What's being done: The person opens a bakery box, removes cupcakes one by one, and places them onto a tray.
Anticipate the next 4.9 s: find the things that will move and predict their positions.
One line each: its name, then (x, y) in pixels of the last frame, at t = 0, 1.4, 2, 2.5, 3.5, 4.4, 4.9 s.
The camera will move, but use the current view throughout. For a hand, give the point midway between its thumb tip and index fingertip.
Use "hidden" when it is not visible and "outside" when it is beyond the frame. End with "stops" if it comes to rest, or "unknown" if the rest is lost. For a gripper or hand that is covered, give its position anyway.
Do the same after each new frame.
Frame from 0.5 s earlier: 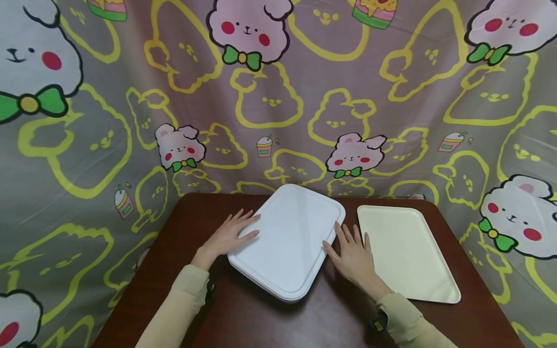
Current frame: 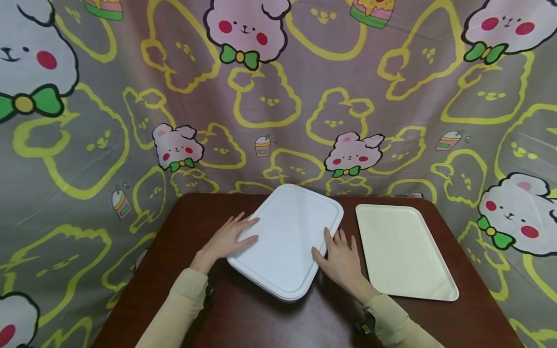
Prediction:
white box lid: (285, 240) (287, 236) (291, 235) (291, 234) (291, 234) (291, 227) (282, 228)
left hand: (257, 229) (256, 240) (260, 245) (255, 229) (254, 222) (250, 216) (242, 216)
right hand: (320, 239) (317, 228) (319, 225) (328, 215) (327, 225) (330, 216) (323, 215)

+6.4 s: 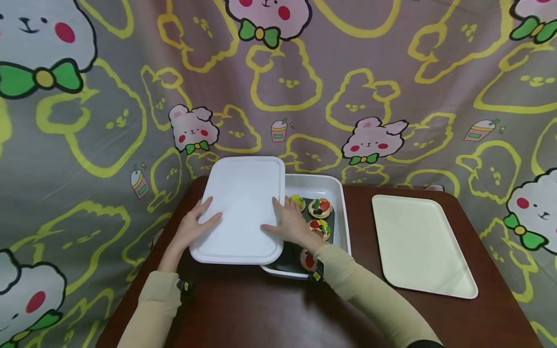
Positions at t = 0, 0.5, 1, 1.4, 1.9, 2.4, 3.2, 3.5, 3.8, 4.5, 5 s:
white box lid: (241, 209) (219, 213) (216, 217) (218, 223) (219, 229) stops
left hand: (215, 206) (194, 213) unknown
right hand: (266, 211) (244, 219) (239, 224) (240, 233) (243, 242) (241, 238) (287, 201) (307, 201) (316, 205) (318, 212) (317, 211)

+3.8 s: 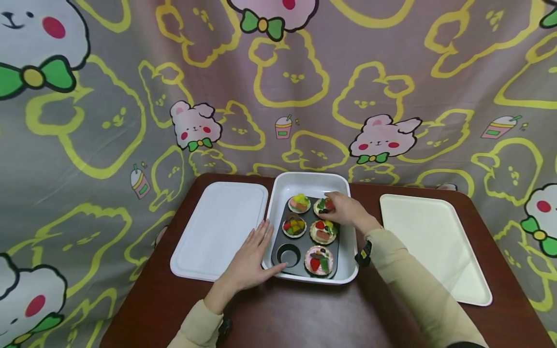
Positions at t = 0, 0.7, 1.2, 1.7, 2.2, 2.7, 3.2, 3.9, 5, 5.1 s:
cream cupcake with dark berries and pink fruit: (325, 207) (325, 207) (325, 206) (327, 201) (335, 195) (342, 193) (371, 195) (424, 203) (437, 205) (437, 206)
right hand: (321, 205) (323, 212) (322, 211) (324, 199) (329, 194) (344, 192) (374, 194) (422, 204) (440, 209) (442, 209)

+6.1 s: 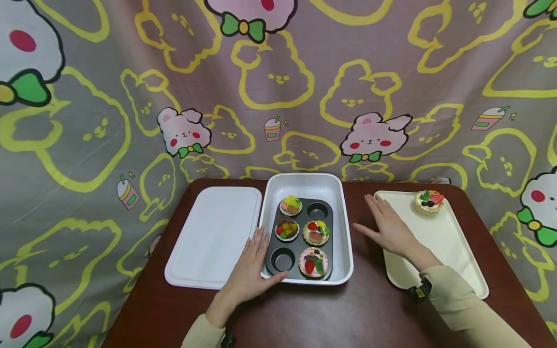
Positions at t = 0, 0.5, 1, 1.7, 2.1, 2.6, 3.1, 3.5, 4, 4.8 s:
cream cupcake with red, yellow and green fruit: (316, 232) (316, 232) (316, 232) (315, 232) (315, 231) (318, 222) (331, 212) (356, 201) (384, 199) (394, 200)
right hand: (361, 212) (325, 225) (304, 209) (310, 235) (313, 234) (314, 226) (326, 212) (353, 198) (385, 197) (393, 197)

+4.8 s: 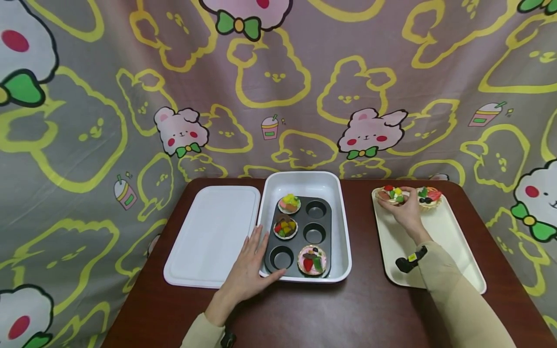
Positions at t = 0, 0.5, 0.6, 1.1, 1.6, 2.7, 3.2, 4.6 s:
right hand: (391, 194) (389, 197) (389, 197) (392, 193) (375, 201) (313, 255) (308, 262) (312, 255)

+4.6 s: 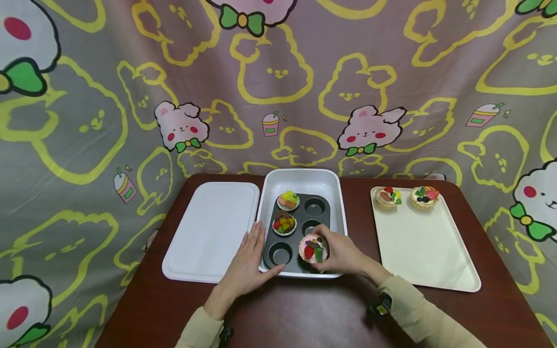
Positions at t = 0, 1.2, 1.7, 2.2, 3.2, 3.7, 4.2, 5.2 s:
pink frosted cupcake with strawberry: (313, 249) (344, 228) (379, 221) (407, 225) (429, 224) stops
right hand: (311, 252) (347, 228) (381, 221) (405, 222) (430, 223) (431, 220) (429, 212) (329, 198)

